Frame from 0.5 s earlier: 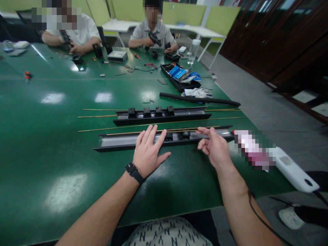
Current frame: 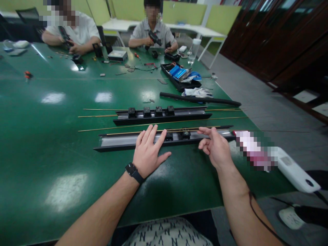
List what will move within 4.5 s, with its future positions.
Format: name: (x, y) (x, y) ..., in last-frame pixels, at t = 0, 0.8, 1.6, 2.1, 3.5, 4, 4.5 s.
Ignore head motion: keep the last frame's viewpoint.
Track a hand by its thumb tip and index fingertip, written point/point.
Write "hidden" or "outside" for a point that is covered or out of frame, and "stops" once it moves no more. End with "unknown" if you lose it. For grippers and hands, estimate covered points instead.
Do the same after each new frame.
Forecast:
thin brass rod: (213, 129) (213, 129) (214, 129) (215, 129) (217, 127) (219, 128) (222, 127)
right hand: (212, 126)/(200, 129) (212, 126)/(200, 129) (211, 126)/(202, 129) (210, 127)/(203, 128) (210, 124)/(216, 128) (213, 124)/(220, 127) (217, 124)/(225, 126)

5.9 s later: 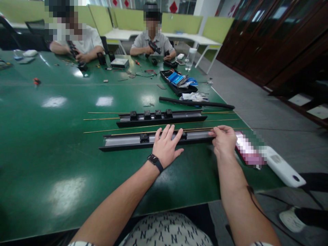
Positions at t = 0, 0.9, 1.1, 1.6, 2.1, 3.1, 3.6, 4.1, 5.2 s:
thin brass rod: (217, 128) (217, 128) (218, 128) (219, 128) (221, 128) (202, 123) (186, 119) (175, 120) (167, 124)
right hand: (214, 127)/(220, 127) (214, 127)/(220, 126) (214, 127)/(220, 126) (216, 125)/(222, 126) (218, 126)/(224, 126) (207, 120)/(213, 121) (183, 117)/(187, 118) (193, 128)/(194, 127) (197, 131)/(197, 130)

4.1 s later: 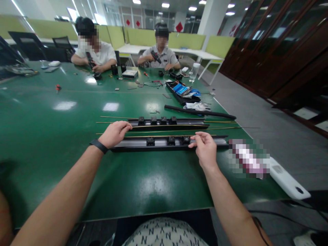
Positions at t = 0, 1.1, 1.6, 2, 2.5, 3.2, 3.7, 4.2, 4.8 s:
thin brass rod: (179, 126) (171, 130) stops
thin brass rod: (172, 136) (172, 136) (172, 136) (169, 136) (165, 136) (158, 137) (152, 136) stops
left hand: (131, 127)/(131, 130) (119, 131)/(119, 129) (144, 132)/(143, 123) (157, 143)/(159, 134) (157, 147)/(159, 135) stops
right hand: (196, 134)/(197, 134) (199, 138)/(200, 137) (202, 136)/(199, 134) (202, 135)/(198, 134) (199, 136)/(195, 133) (195, 137)/(193, 132) (193, 138)/(190, 133) (189, 140)/(189, 134) (184, 142)/(189, 134)

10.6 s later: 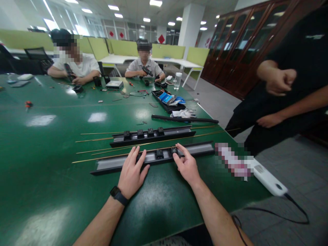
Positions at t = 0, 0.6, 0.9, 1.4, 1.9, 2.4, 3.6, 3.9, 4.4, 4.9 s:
left hand: (147, 165)/(147, 150) (147, 165)/(147, 149) (147, 165)/(147, 150) (147, 165)/(147, 150) (147, 165)/(147, 150) (147, 166)/(147, 150) (146, 164)/(140, 149) stops

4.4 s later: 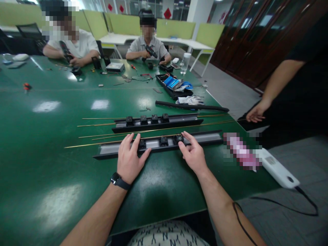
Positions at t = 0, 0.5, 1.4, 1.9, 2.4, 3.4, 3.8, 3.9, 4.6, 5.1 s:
left hand: (148, 149)/(140, 134) (149, 149)/(141, 135) (149, 149)/(142, 135) (151, 151)/(145, 136) (152, 153)/(148, 137) (150, 150)/(143, 135) (148, 148)/(139, 134) (148, 148)/(139, 134) (149, 150)/(142, 135) (148, 150)/(142, 135)

